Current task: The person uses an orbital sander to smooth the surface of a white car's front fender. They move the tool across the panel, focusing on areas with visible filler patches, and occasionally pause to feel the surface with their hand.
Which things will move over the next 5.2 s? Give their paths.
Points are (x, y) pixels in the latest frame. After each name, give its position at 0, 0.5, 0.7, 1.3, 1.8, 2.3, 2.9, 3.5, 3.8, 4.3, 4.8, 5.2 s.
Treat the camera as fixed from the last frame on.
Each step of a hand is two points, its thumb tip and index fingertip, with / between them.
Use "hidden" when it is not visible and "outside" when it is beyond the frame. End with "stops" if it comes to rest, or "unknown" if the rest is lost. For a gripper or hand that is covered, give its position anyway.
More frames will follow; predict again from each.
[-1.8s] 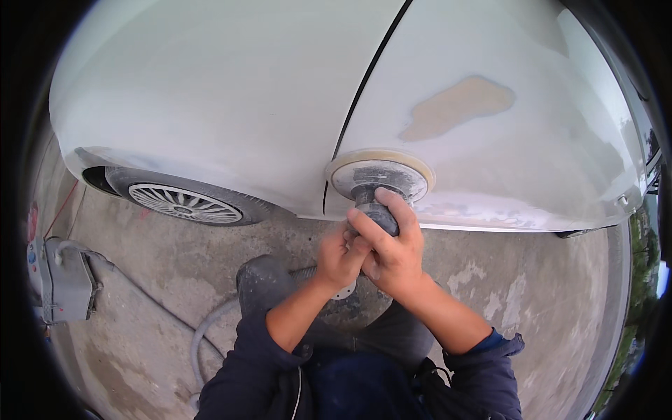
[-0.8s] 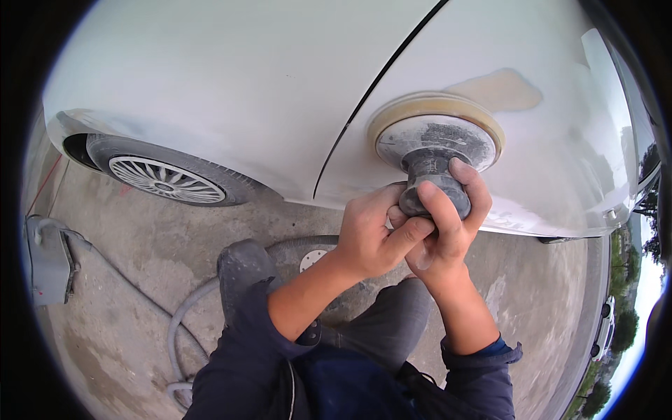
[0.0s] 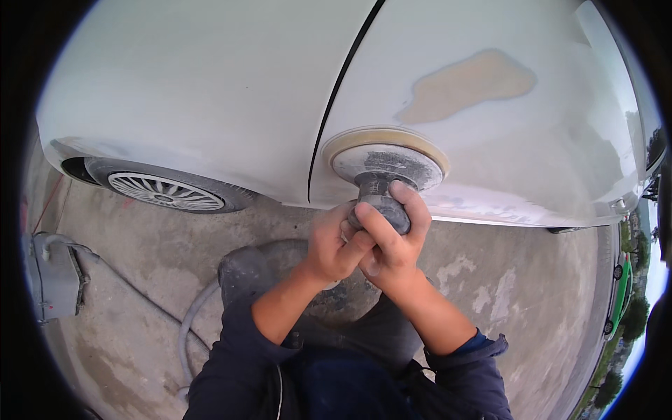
orbital sander: (384, 176) (389, 174) (380, 188) (372, 186) (371, 189) (396, 163) (397, 180) (426, 148) (406, 166) (431, 145) (433, 130) (433, 141)
left hand: (374, 234)/(369, 215) (384, 233)/(371, 214) (373, 239)/(364, 225) (368, 235)/(361, 220) (374, 238)/(360, 222) (398, 237)/(377, 214) (397, 237)/(382, 218) (419, 233)/(397, 205) (402, 238)/(385, 213) (414, 232)/(398, 197) (409, 225)/(399, 190) (409, 222)/(398, 193)
right hand: (353, 224)/(354, 208) (354, 222)/(358, 206) (346, 228)/(349, 210) (344, 229)/(348, 211) (346, 229)/(353, 208) (356, 217)/(369, 193) (368, 223)/(378, 203) (376, 206)/(398, 181) (366, 222)/(379, 191) (378, 207)/(405, 165) (374, 197)/(400, 152) (384, 205)/(405, 165)

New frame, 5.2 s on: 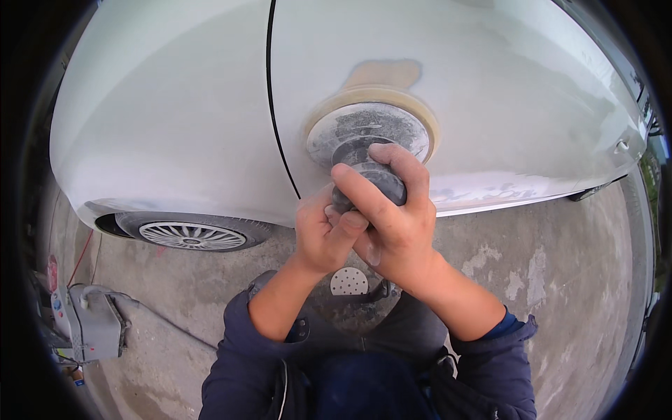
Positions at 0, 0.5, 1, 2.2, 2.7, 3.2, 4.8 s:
orbital sander: (370, 147) (366, 169) (450, 86) (394, 191) (443, 127) (466, 113) (414, 148)
left hand: (361, 217)/(362, 197) (367, 226)/(360, 208) (483, 150)/(432, 165) (399, 233)/(382, 225) (452, 188)/(418, 180) (483, 173)/(432, 173) (423, 214)/(396, 205)
right hand: (347, 209)/(334, 174) (347, 218)/(344, 195) (427, 144)/(458, 76) (378, 226)/(389, 201) (415, 184)/(439, 134) (432, 166)/(468, 115) (390, 200)/(405, 166)

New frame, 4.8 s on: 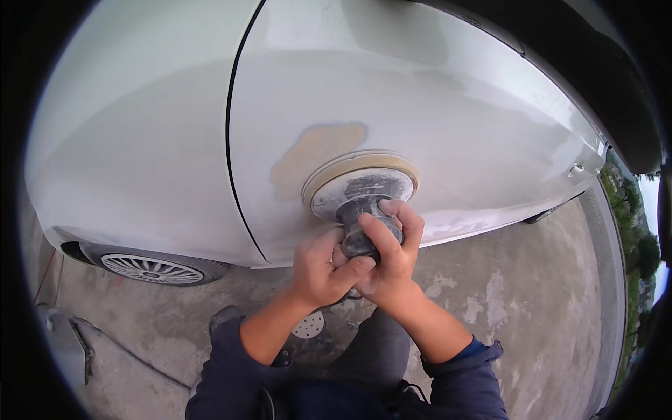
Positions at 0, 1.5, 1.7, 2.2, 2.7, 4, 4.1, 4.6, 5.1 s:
orbital sander: (363, 199) (312, 240) (312, 247) (310, 243) (310, 227) (307, 216) (307, 217) (330, 233) (323, 220)
left hand: (371, 260)/(347, 251) (306, 283)/(307, 275) (311, 283)/(307, 280) (303, 283)/(302, 278) (310, 278)/(299, 270) (314, 276)/(304, 256) (316, 275)/(305, 255) (336, 277)/(321, 262) (334, 276)/(318, 257)
right hand: (341, 247)/(354, 218) (299, 278)/(290, 257) (300, 279)/(294, 258) (296, 279)/(286, 258) (292, 269)/(286, 248) (293, 267)/(287, 246) (296, 268)/(287, 248) (316, 270)/(311, 250) (309, 265)/(304, 244)

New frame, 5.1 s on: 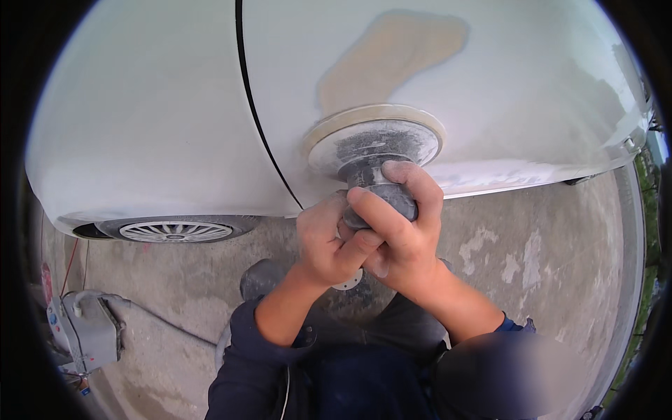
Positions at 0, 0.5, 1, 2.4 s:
orbital sander: (376, 163) (371, 169) (383, 171) (384, 175)

